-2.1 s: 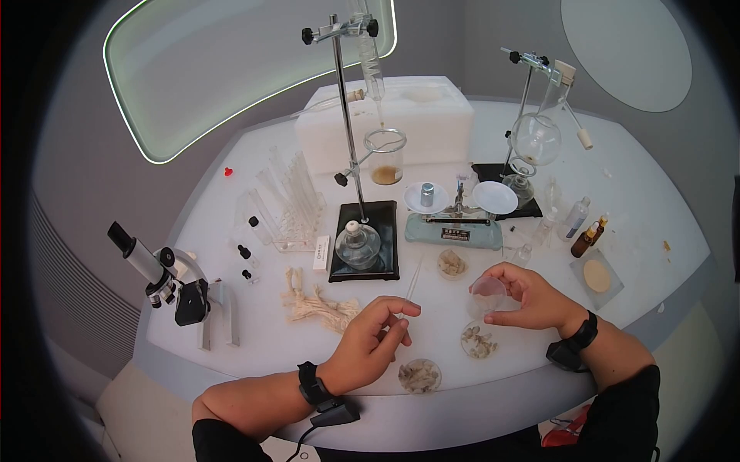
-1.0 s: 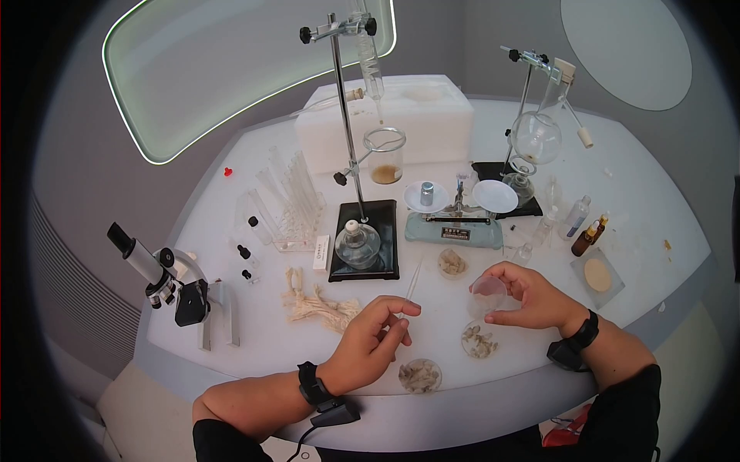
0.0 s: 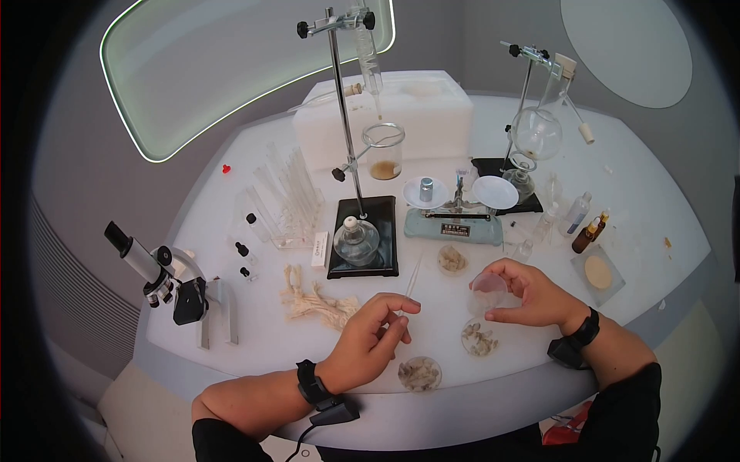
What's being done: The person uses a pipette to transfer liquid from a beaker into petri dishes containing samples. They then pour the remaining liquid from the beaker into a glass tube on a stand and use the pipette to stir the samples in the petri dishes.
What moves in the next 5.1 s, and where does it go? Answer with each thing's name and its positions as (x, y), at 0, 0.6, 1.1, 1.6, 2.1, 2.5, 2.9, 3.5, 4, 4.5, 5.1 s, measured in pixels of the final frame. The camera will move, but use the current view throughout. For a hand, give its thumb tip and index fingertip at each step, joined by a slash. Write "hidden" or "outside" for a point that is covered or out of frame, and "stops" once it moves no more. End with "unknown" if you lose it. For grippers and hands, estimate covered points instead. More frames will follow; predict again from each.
clear plastic pipette: (409, 290) (409, 289) (407, 289) (404, 288) (397, 275) (400, 271) (398, 264) (407, 205) (410, 170) stops

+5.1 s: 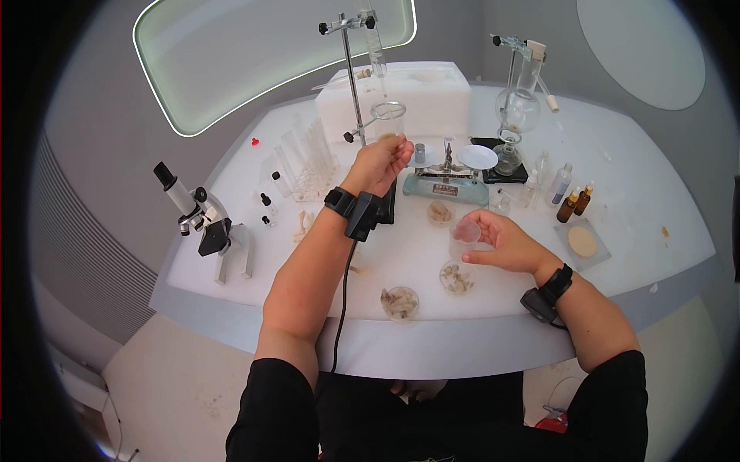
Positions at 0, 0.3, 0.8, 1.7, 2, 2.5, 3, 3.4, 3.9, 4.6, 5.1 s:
clear plastic pipette: (402, 132) (403, 132) (402, 132) (403, 132) (403, 132) (402, 128) (388, 109) (384, 101) (373, 96) stops

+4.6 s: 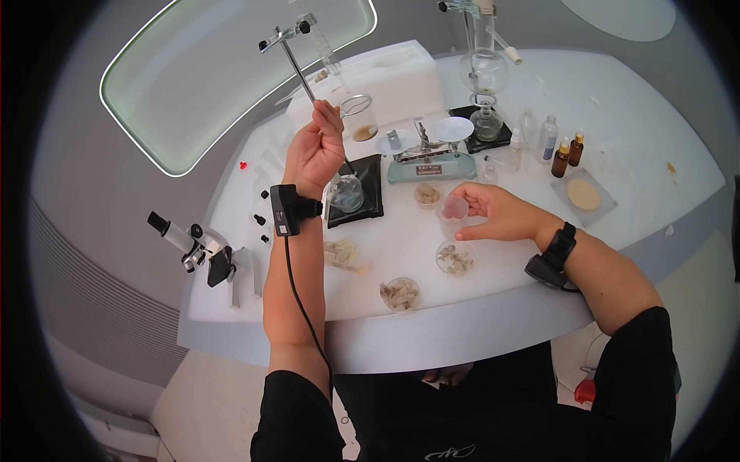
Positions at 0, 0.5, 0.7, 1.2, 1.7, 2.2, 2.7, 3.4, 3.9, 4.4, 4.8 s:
clear plastic pipette: (326, 99) (328, 98) (331, 100) (353, 106) (363, 186) (380, 190) (379, 193) (381, 188) (376, 192) (417, 203) (423, 217)
left hand: (324, 112)/(331, 105) (320, 108)/(330, 104) (324, 110)/(334, 106) (341, 118)/(360, 122) (360, 201)/(378, 203) (376, 216)/(386, 214) (380, 219)/(388, 213) (380, 217)/(390, 212) (378, 217)/(387, 205) (413, 253)/(398, 216) (428, 275)/(412, 220)
right hand: (458, 239)/(447, 206) (458, 239)/(447, 209) (459, 239)/(447, 210) (460, 238)/(449, 209) (458, 241)/(446, 210) (457, 239)/(445, 206) (459, 241)/(444, 206) (457, 240)/(444, 205) (455, 230)/(445, 182) (450, 251)/(422, 236) (447, 265)/(419, 254)

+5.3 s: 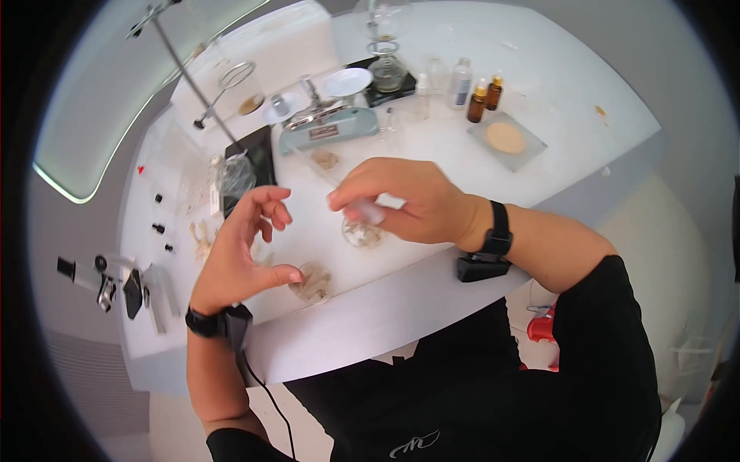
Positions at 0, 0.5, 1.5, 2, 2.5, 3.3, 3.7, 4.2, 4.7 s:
clear plastic pipette: (338, 188) (331, 233) (339, 251) (334, 258) (332, 254) (333, 247) (334, 245) (333, 244) (332, 236)
left hand: (301, 275)/(284, 191) (300, 311)/(310, 255) stops
right hand: (358, 217)/(336, 203) (350, 221)/(333, 219) (354, 256)/(344, 249) (354, 256)/(332, 254) (352, 252)/(331, 250) (350, 247)/(334, 240) (349, 247)/(334, 238) (350, 245)/(334, 236) (349, 234)/(336, 224)

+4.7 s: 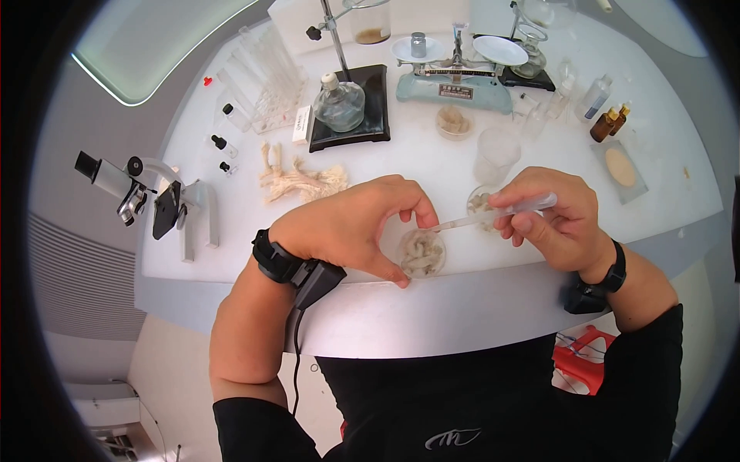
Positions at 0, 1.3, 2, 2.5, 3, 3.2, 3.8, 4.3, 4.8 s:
clear plastic pipette: (489, 215) (555, 128) (510, 199) (481, 226) (477, 234) (475, 238) (476, 226) (478, 221) (478, 214)
right hand: (512, 220)/(498, 203) (584, 117)/(563, 119) (550, 187)/(523, 180) (501, 232)/(486, 217) (496, 239)/(487, 228) (493, 242)/(482, 232) (497, 230)/(481, 216) (493, 219)/(476, 182) (504, 203)/(479, 166)

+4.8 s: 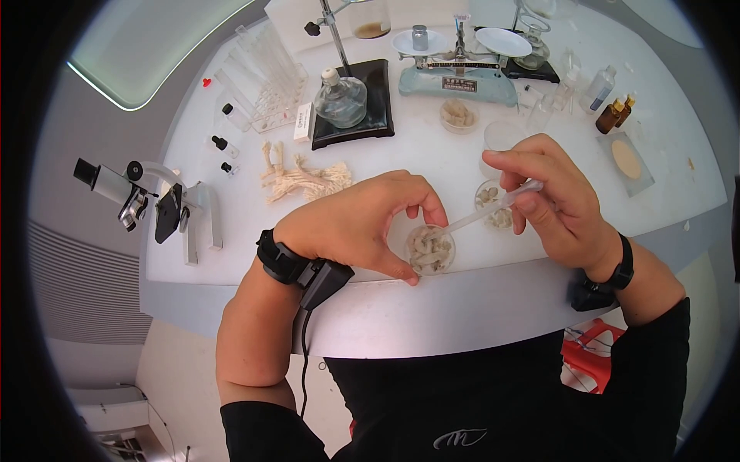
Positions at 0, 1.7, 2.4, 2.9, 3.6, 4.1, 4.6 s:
clear plastic pipette: (487, 210) (493, 209) (495, 209) (515, 186) (548, 123) (577, 132) (500, 209)
right hand: (513, 199)/(487, 160) (516, 217)/(504, 187) (517, 218)/(504, 187) (549, 172)/(527, 152) (576, 103)/(566, 96) (627, 121)/(600, 104) (524, 206)/(513, 186)

